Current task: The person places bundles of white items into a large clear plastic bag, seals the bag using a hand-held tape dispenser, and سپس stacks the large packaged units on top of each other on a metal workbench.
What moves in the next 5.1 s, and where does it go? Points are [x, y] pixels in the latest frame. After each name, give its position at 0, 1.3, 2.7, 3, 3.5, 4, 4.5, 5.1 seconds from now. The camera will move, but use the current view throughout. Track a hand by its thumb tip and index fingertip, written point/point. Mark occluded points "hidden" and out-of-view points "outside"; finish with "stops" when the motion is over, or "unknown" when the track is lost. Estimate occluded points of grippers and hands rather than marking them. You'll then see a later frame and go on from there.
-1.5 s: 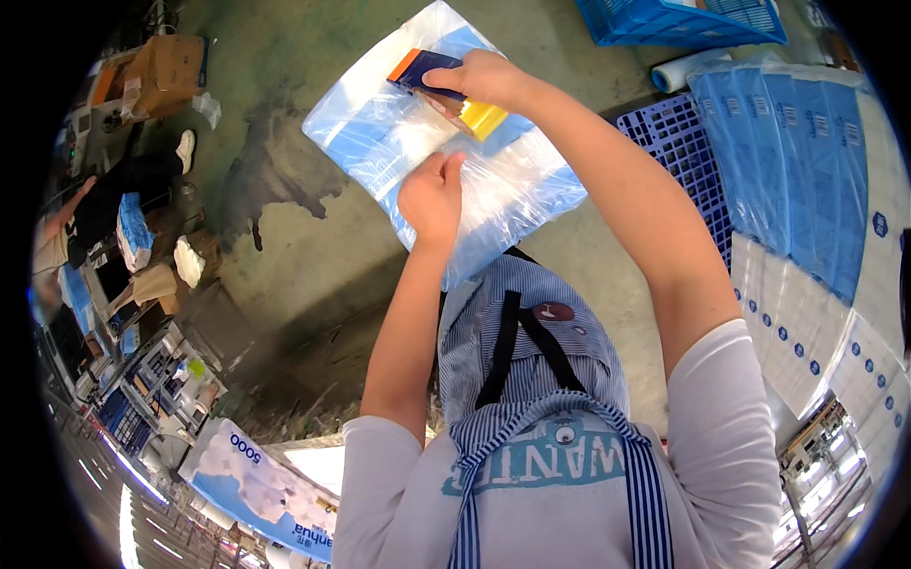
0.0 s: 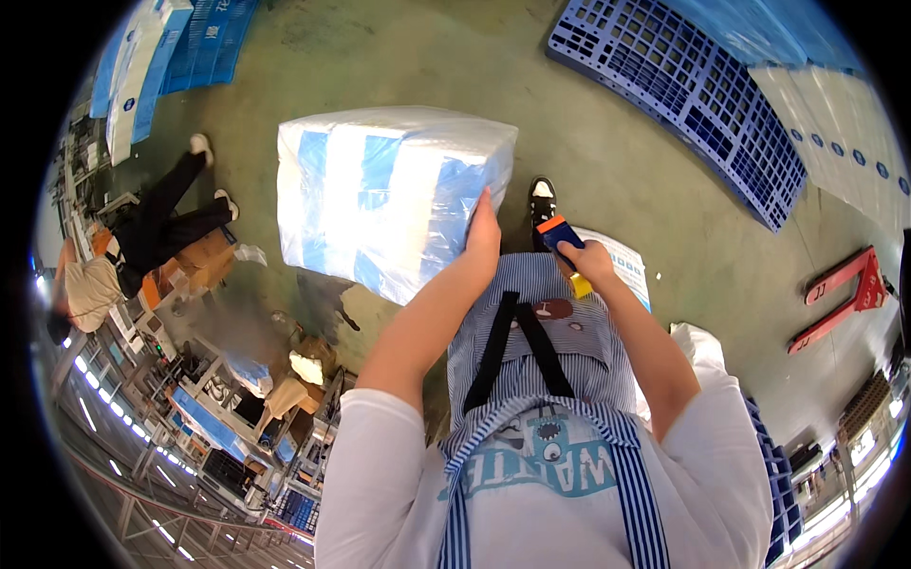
orange and navy tape dispenser: [564, 252] [300, 262] [281, 223] [287, 230] [447, 266] [526, 291] [521, 302] [558, 308]
blue and white bundle in clear plastic bag: [391, 199] [306, 224] [306, 224] [335, 234] [357, 220] [367, 213] [370, 211] [377, 211]
left hand: [482, 244]/[483, 222] [238, 207]/[245, 205] [303, 237]/[308, 235] [391, 234]/[390, 237] [379, 219]/[390, 228] [374, 219]/[381, 229] [369, 219]/[376, 228] [368, 224]/[370, 226]
right hand: [557, 249]/[570, 261] [304, 304]/[320, 271] [269, 238]/[309, 213] [277, 247]/[312, 217] [454, 290]/[482, 264] [541, 328]/[556, 296] [545, 343]/[558, 308] [569, 318]/[578, 306]

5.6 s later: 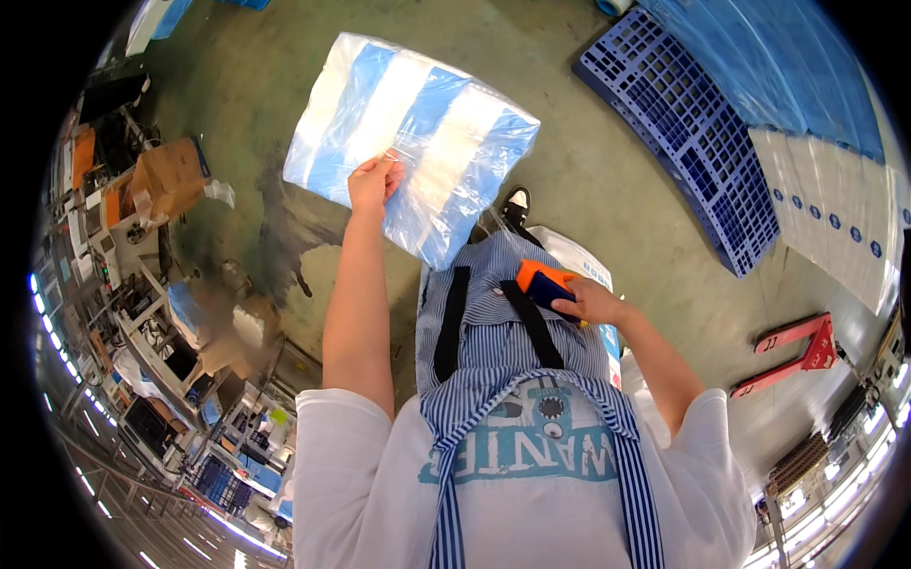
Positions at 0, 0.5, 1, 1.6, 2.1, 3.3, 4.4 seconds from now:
orange and navy tape dispenser: [549, 289] [574, 285] [542, 252] [564, 225] [547, 195] [393, 245] [375, 201]
left hand: [391, 154]/[392, 159] [390, 157]/[390, 159] [483, 219]/[492, 199] [510, 226]/[512, 220] [488, 199]/[511, 193] [331, 214]/[340, 210] [333, 133]/[324, 142]
right hand: [553, 309]/[565, 295] [579, 306]/[595, 294] [540, 269]/[564, 268] [563, 252]/[578, 246] [552, 225]/[536, 213] [407, 298]/[405, 255] [372, 238]/[394, 217]

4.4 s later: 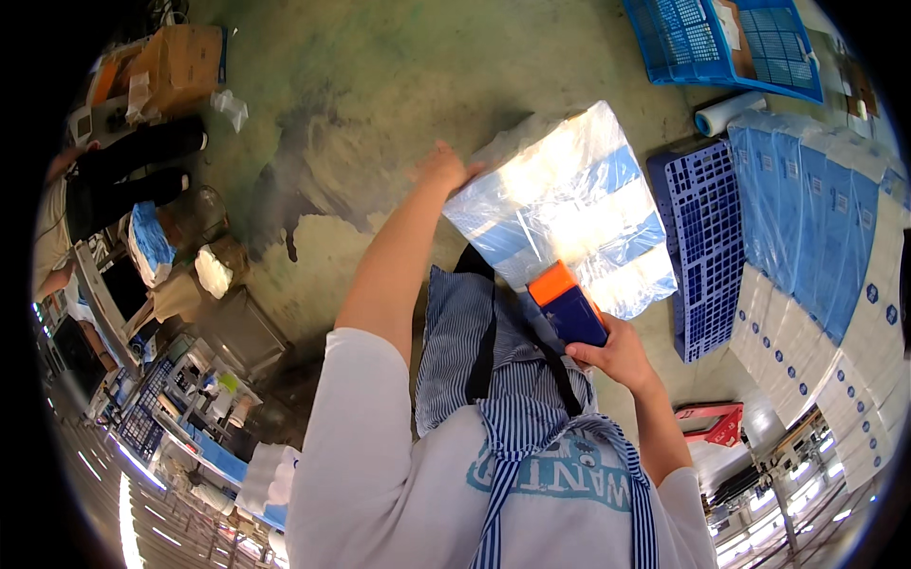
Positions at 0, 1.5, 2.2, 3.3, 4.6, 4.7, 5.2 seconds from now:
orange and navy tape dispenser: [568, 309] [632, 385] [621, 406] [593, 382] [635, 382] [638, 381] [636, 388]
left hand: [477, 150]/[452, 147] [605, 344]/[598, 331] [579, 393]/[590, 382] [485, 430]/[452, 401] [551, 431]/[566, 407] [544, 436]/[547, 400] [585, 428]/[580, 421]
right hand: [570, 352]/[580, 331] [628, 403]/[629, 398] [644, 434]/[642, 403] [625, 418]/[595, 386] [666, 419]/[641, 389] [667, 418]/[642, 385] [666, 424]/[648, 392]

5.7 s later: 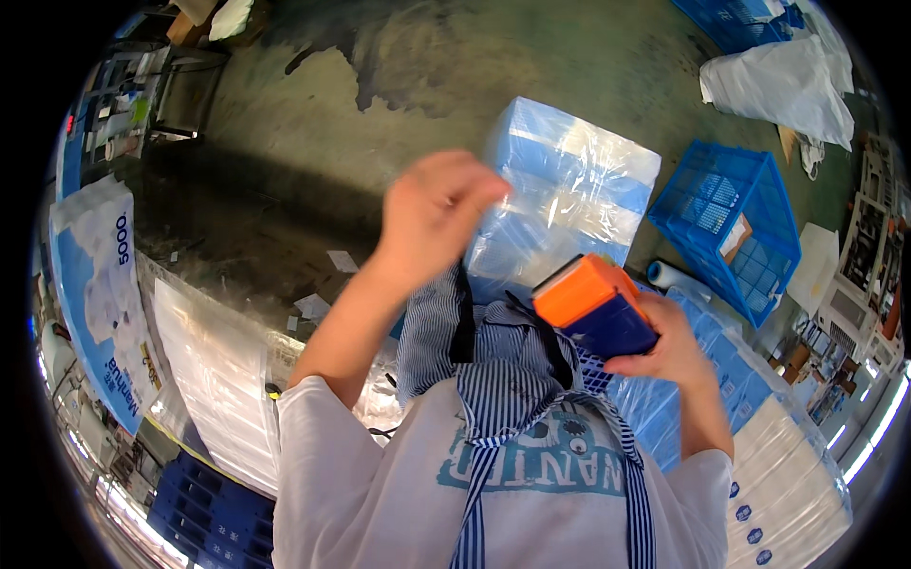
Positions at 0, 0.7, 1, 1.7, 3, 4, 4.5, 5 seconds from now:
orange and navy tape dispenser: [595, 309] [629, 255] [630, 233] [638, 232] [670, 248] [653, 301] [622, 309] [590, 294]
blue and white bundle in clear plastic bag: [565, 199] [565, 199] [565, 199] [565, 199] [547, 204] stops
left hand: [498, 189]/[489, 190] [457, 166]/[458, 178] [460, 171]/[460, 181] [494, 159]/[492, 168] [607, 246]/[606, 230] [624, 311]/[627, 304] [569, 294]/[582, 299] [443, 251]/[447, 252]
right hand: [607, 375]/[611, 313] [653, 290]/[651, 260] [652, 265]/[652, 236] [659, 258]/[651, 226] [665, 251]/[674, 257] [674, 336]/[670, 301] [647, 346]/[641, 309] [614, 331]/[619, 296]

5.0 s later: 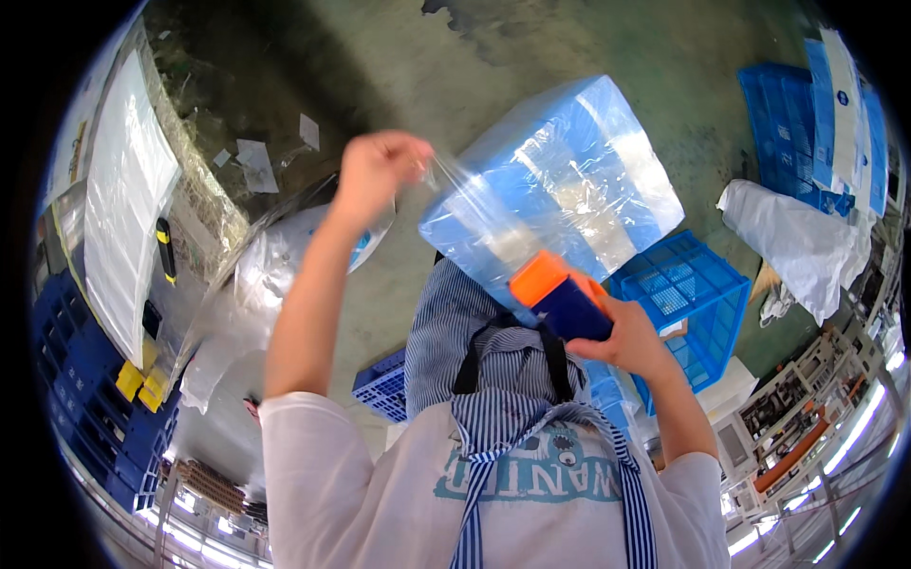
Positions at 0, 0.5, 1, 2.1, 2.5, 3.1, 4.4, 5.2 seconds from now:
orange and navy tape dispenser: [561, 297] [577, 283] [575, 284] [613, 319] [614, 329] [655, 341] [151, 349] [159, 352]
blue and white bundle in clear plastic bag: [555, 192] [555, 192] [555, 192] [555, 192] [517, 179] [548, 185] [475, 259] [553, 192]
left hand: [434, 161]/[437, 166] [474, 147]/[467, 160] [492, 136]/[478, 154] [564, 302]/[587, 275] [525, 280]/[535, 262] [571, 230]/[553, 194] [178, 317]/[173, 328] [443, 246]/[451, 244]
right hand: [570, 348]/[587, 315] [591, 325]/[600, 301] [586, 324]/[598, 302] [587, 329]/[597, 323] [587, 317]/[591, 323] [625, 343]/[623, 340] [347, 314]/[338, 290] [664, 187]/[682, 181]

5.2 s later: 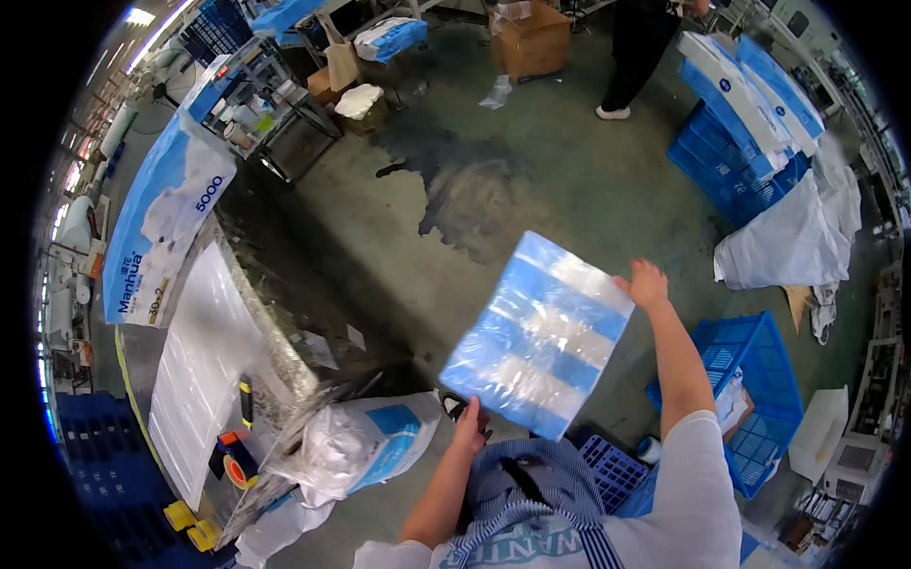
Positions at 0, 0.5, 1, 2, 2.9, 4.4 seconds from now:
blue and white bundle in clear plastic bag: [541, 334] [590, 367] [589, 312] hidden hidden [154, 100]
blue Manhua tissue pack: [211, 90] [211, 90] [211, 90] [211, 90] [152, 140] [146, 151]
left hand: [468, 399]/[479, 402] [518, 369]/[515, 369] [564, 351]/[574, 341] [248, 145]/[254, 142] [195, 156]/[206, 147] [184, 89]/[181, 100]
right hand: [616, 284]/[631, 272] [654, 404]/[660, 406] [596, 353]/[598, 361] [293, 43]/[293, 43] [182, 119]/[187, 118] [174, 171]/[181, 179]

